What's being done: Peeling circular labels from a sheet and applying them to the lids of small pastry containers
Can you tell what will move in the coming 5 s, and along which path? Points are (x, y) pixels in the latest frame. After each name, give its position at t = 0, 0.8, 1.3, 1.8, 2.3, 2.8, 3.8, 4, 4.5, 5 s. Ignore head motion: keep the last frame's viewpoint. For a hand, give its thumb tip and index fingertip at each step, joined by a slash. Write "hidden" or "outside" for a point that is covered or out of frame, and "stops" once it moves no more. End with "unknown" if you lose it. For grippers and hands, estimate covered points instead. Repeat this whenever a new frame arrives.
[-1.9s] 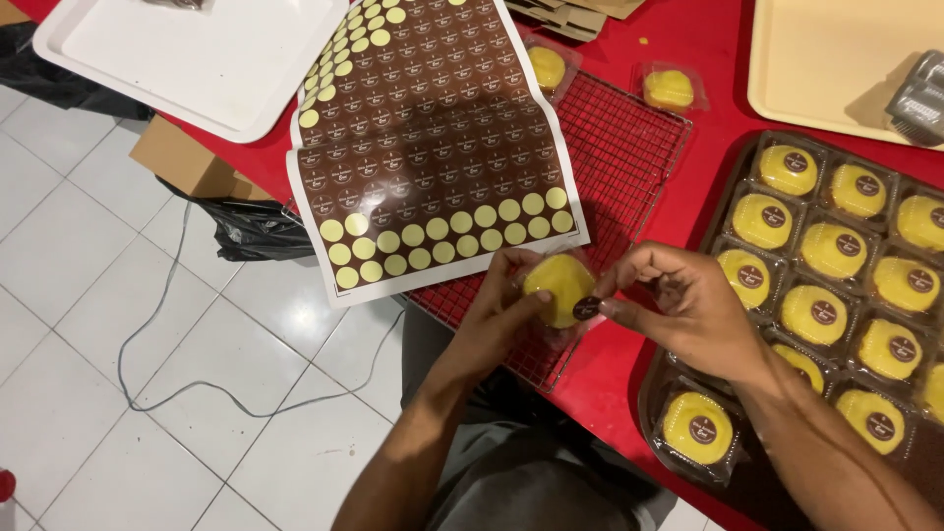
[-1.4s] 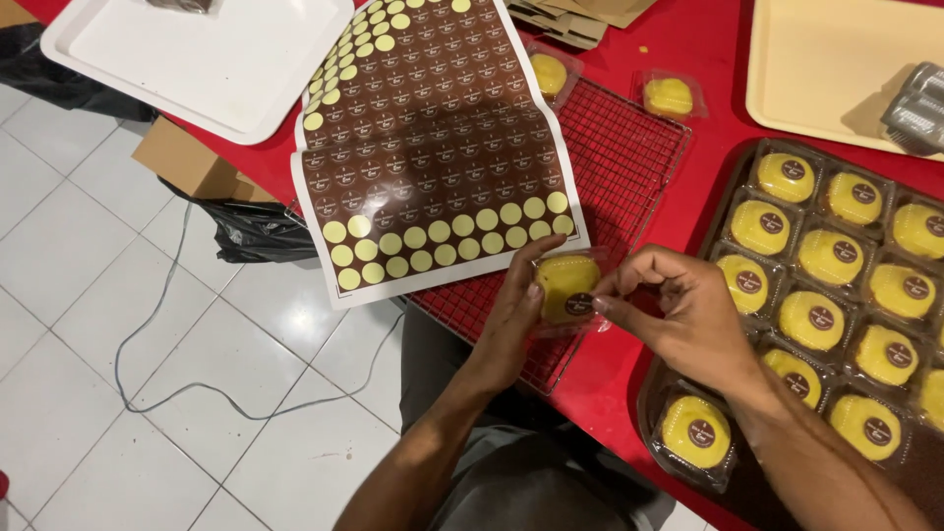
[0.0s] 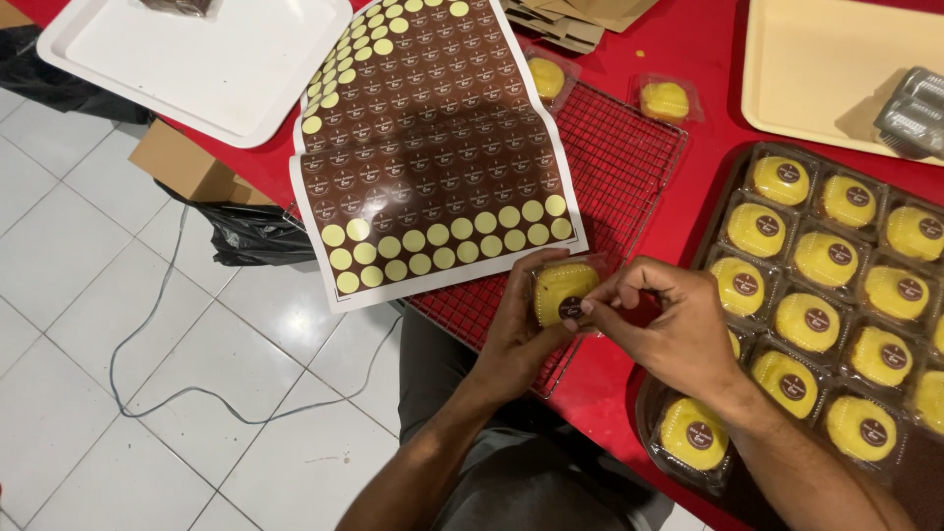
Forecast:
yellow pastry in clear container: (566, 295) (567, 296) (565, 296) (574, 305) (574, 309) (579, 323) (622, 335) (651, 336) (684, 350) (673, 351)
round brown label: (571, 308) (570, 310) (569, 309) (575, 317) (579, 320) (582, 336) (626, 345) (653, 348) (685, 363) (673, 360)
left hand: (580, 328)/(566, 253) (577, 318)/(567, 258) (570, 313)/(562, 254) (588, 334)/(577, 266) (579, 317)/(584, 270) (582, 351)/(590, 288) (636, 363)/(642, 296) (661, 369)/(670, 298) (697, 389)/(713, 314) (690, 367)/(689, 310)
right hand: (585, 310)/(623, 321) (585, 312)/(626, 319) (586, 309)/(617, 315) (587, 305)/(615, 308) (578, 332)/(616, 324) (596, 341)/(627, 331) (650, 336)/(669, 335) (668, 339)/(694, 333) (686, 354)/(729, 348) (724, 357)/(746, 361)

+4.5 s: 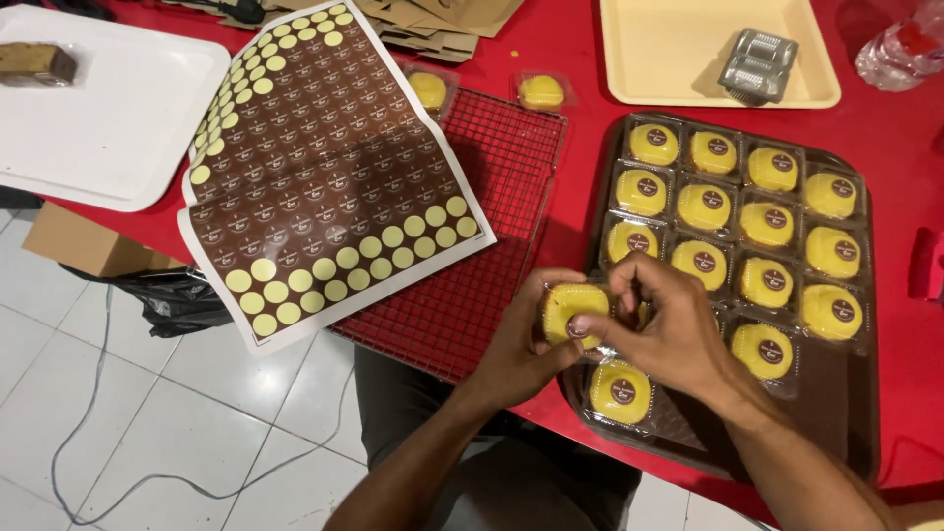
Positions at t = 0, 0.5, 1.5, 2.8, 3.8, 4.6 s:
yellow pastry in clear container: (575, 316) (561, 319) (626, 353) (718, 404) (693, 402) (687, 395)
round brown label: (578, 327) (563, 327) (626, 365) (724, 412) (698, 405) (691, 397)
left hand: (586, 349)/(588, 277) (576, 330)/(569, 278) (638, 358)/(648, 315) (727, 409)/(716, 355) (610, 411)/(643, 360) (598, 403)/(631, 346)
right hand: (582, 320)/(617, 305) (615, 315)/(634, 314) (656, 332)/(646, 307) (702, 458)/(719, 362) (693, 453)/(697, 371) (686, 448)/(686, 363)

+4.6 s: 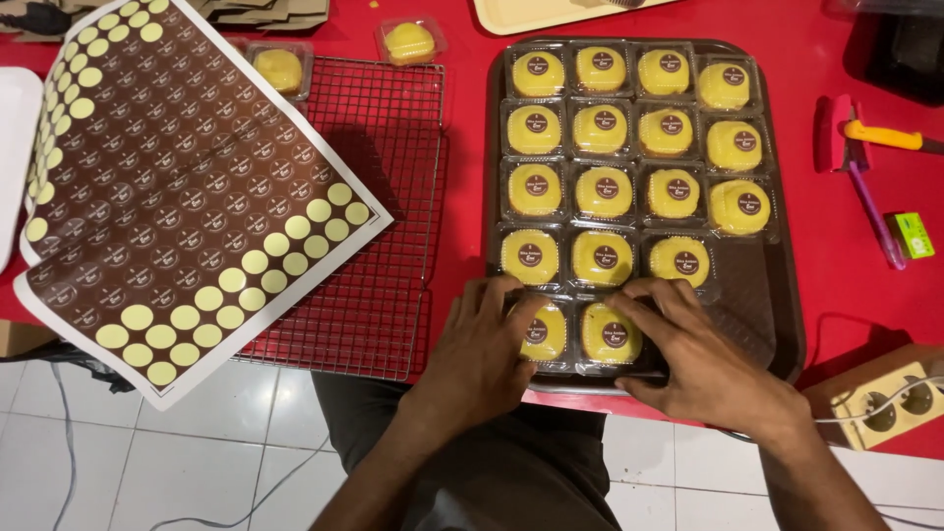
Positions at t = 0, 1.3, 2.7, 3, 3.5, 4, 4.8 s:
sheet of round brown labels: (186, 193) (164, 190) (79, 137) (80, 132) (98, 123) (100, 119) (111, 138)
round brown label: (614, 335) (583, 348) stops
yellow pastry in clear container: (410, 41) (410, 41) (410, 41) (410, 41) (399, 36) (381, 125) (387, 287)
yellow pastry in clear container: hidden hidden hidden (320, 163) (378, 213) stops
left hand: (520, 365)/(541, 299) (146, 353)/(83, 353) outside (9, 273)/outside (25, 288)/outside (17, 288)/outside (77, 304)/(14, 268)
right hand: (617, 386)/(600, 303) (325, 180)/(324, 132) (185, 177)/(202, 152) (301, 204)/(297, 172) (364, 65)/(382, 15) (381, 161)/(357, 88) (283, 264)/(280, 219)

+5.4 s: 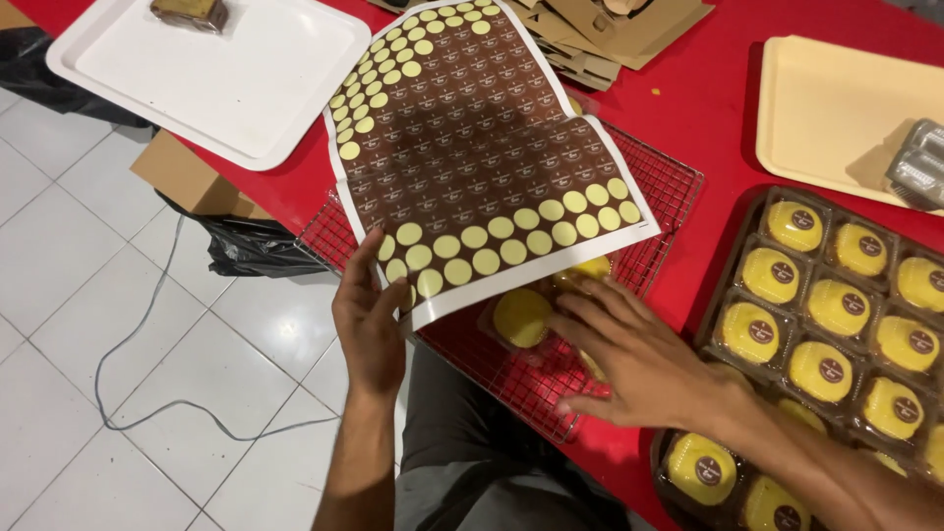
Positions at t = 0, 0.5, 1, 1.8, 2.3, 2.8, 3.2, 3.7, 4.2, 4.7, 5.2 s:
sheet of round brown labels: (470, 153) (472, 154) (472, 153) (469, 156) (473, 141) (473, 138) (475, 135) (475, 133) (475, 130) (484, 140) (484, 140)
round brown label: hidden hidden hidden hidden hidden hidden (458, 207) (463, 205) (465, 200) (488, 216) (523, 303)
left hand: (405, 284)/(378, 230) (420, 285)/(392, 237) (413, 284)/(372, 234) (395, 265)/(403, 235) (433, 255)/(422, 233) (449, 240)/(431, 213) (452, 214)/(439, 209) (457, 214)/(442, 204) (455, 211)/(438, 203) (411, 244)/(343, 220) (518, 303)/(512, 301)
right hand: (552, 413)/(550, 320) (577, 412)/(558, 332) (585, 362)/(571, 315) (523, 274)/(504, 253) (454, 223)/(444, 198) (454, 224)/(448, 194) (458, 223)/(453, 198) (465, 221)/(458, 206) (468, 201)/(460, 191) (496, 219)/(492, 237) (539, 356)/(535, 343)

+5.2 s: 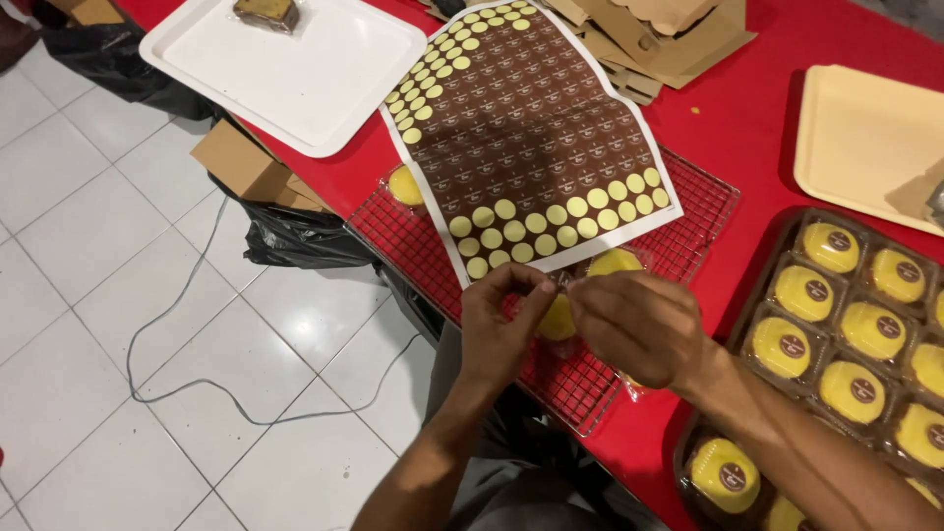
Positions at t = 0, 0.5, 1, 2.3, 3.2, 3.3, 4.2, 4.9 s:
yellow pastry in clear container: (556, 317) (556, 317) (557, 310) (548, 296) (580, 300) (583, 299) (596, 302) (595, 304)
round brown label: (563, 283) (596, 319) (617, 312) (612, 326) (606, 320) (608, 317) stops
left hand: (558, 284)/(551, 283) (588, 323)/(586, 323) (563, 328)/(547, 300) (547, 293)/(543, 253) (589, 302)/(579, 248) (579, 298)/(581, 251) (583, 301)/(590, 252) (584, 308)/(589, 255)
right hand: (577, 330)/(572, 321) (611, 324)/(615, 308) (635, 314)/(643, 301) (630, 329)/(636, 321) (619, 325)/(634, 325) (619, 319)/(634, 323) (630, 321)/(663, 334) (626, 319)/(664, 340)

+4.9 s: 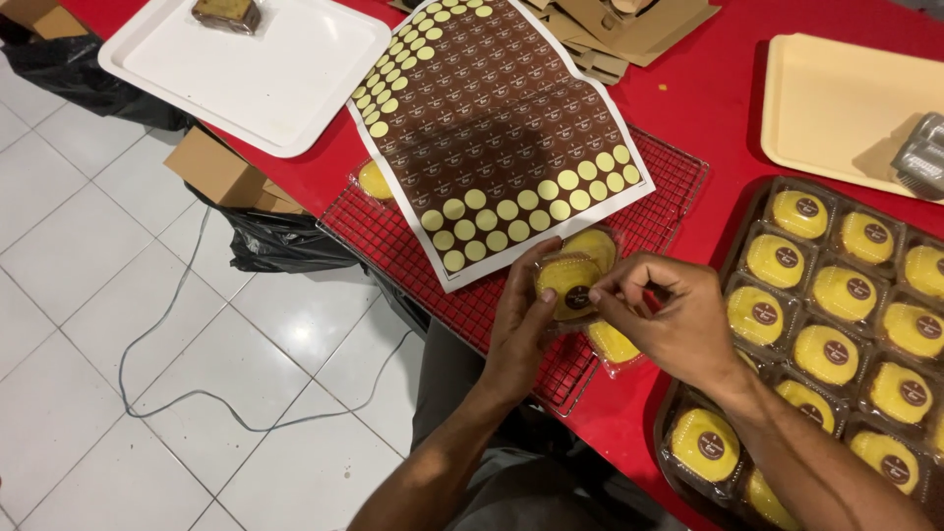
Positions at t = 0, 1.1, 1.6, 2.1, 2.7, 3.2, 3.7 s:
yellow pastry in clear container: (566, 286) (574, 291) (575, 291) (576, 296) (582, 302) (576, 301) (596, 305)
round brown label: (577, 296) (582, 300) (582, 299) (580, 303) (585, 311) (580, 307) (600, 313)
left hand: (545, 290)/(551, 237) (564, 295)/(561, 241) (585, 302)/(572, 243) (581, 308)/(571, 249) (594, 324)/(579, 259) (578, 296)/(580, 252) (609, 312)/(596, 255)
right hand: (589, 298)/(626, 316) (595, 301)/(640, 324) (598, 303)/(639, 324) (597, 296)/(640, 310) (586, 302)/(634, 299) (596, 302)/(626, 301) (635, 299)/(649, 303)

